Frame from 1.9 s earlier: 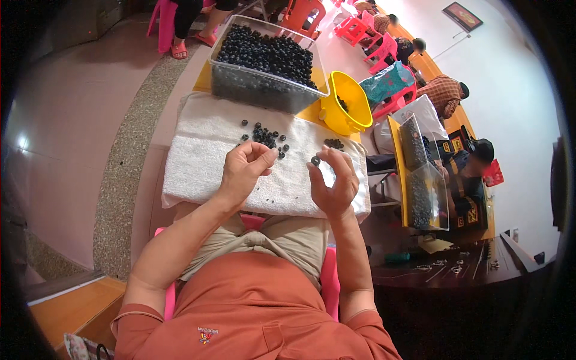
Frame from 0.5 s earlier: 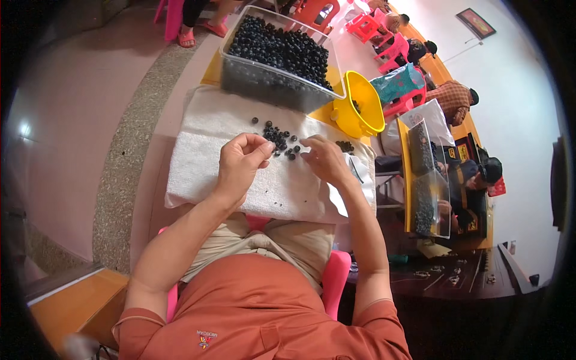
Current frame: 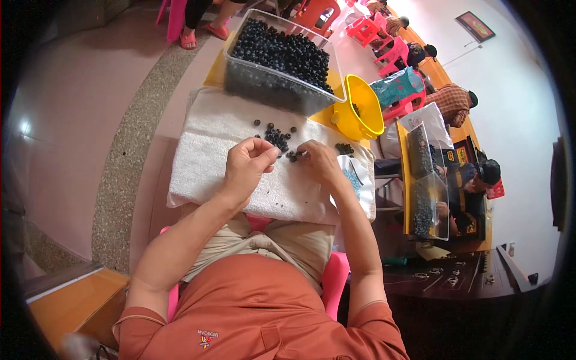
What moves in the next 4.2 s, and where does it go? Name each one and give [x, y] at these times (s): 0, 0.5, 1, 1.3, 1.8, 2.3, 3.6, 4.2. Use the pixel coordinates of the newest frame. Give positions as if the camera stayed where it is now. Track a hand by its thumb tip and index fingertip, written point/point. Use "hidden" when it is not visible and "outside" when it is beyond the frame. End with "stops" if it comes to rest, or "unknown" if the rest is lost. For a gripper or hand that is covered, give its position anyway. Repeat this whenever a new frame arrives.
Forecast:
round black bead: [300, 152] [292, 171] [295, 174] [296, 176] hidden hidden hidden hidden
left hand: [277, 150]/[273, 150] [286, 163]/[288, 165] [289, 169]/[289, 171] [288, 170]/[288, 171] [291, 179]/[289, 175] [288, 173]/[286, 172] [282, 159]/[281, 161] [284, 162]/[282, 162]
right hand: [302, 158]/[301, 150] [288, 177]/[293, 165] [288, 180]/[295, 170] [289, 182]/[293, 171] [287, 185]/[291, 172] [288, 182]/[294, 176] [301, 174]/[300, 169] [351, 172]/[350, 168]

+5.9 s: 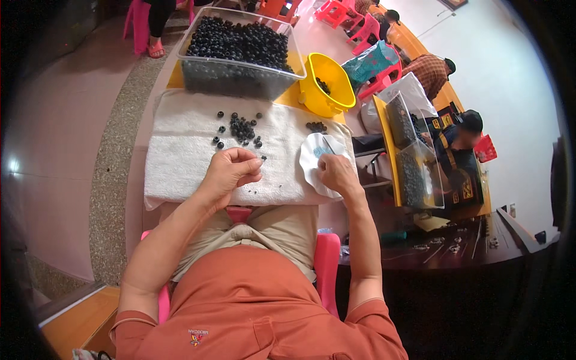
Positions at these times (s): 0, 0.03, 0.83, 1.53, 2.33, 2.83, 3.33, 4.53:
right hand: [323, 168]/[323, 167] [323, 168]/[322, 167] [290, 171]/[290, 164] [280, 179]/[283, 176] [282, 162]/[279, 154] [266, 157]/[265, 155] [271, 161]/[271, 161] [273, 161]/[272, 153]

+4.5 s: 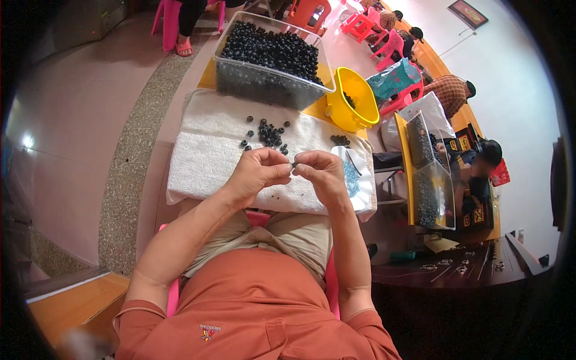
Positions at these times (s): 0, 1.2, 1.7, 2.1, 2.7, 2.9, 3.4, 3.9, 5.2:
round black bead: [284, 151] [284, 151] [284, 151] [284, 151] [284, 151] [284, 151] [290, 152] [286, 162] [290, 174]
left hand: [288, 166]/[286, 163] [287, 168]/[284, 165] [289, 170]/[287, 168] [290, 169]/[287, 168] [271, 152]/[270, 152] [266, 147]/[264, 145] [268, 148]/[266, 147] [280, 159]/[281, 159] [286, 164]/[287, 168]
right hand: [298, 169]/[298, 162] [290, 176]/[300, 157] [293, 177]/[301, 158] [298, 172]/[305, 156] [316, 135]/[316, 125] [285, 157]/[287, 146] [292, 158]/[291, 147] [284, 170]/[288, 160] [336, 184]/[337, 180]

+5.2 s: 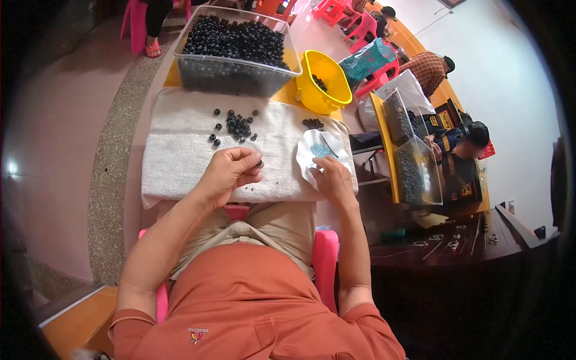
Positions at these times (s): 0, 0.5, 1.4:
right hand: [313, 169]/[314, 164] [316, 166]/[316, 166] [320, 160]/[320, 156]

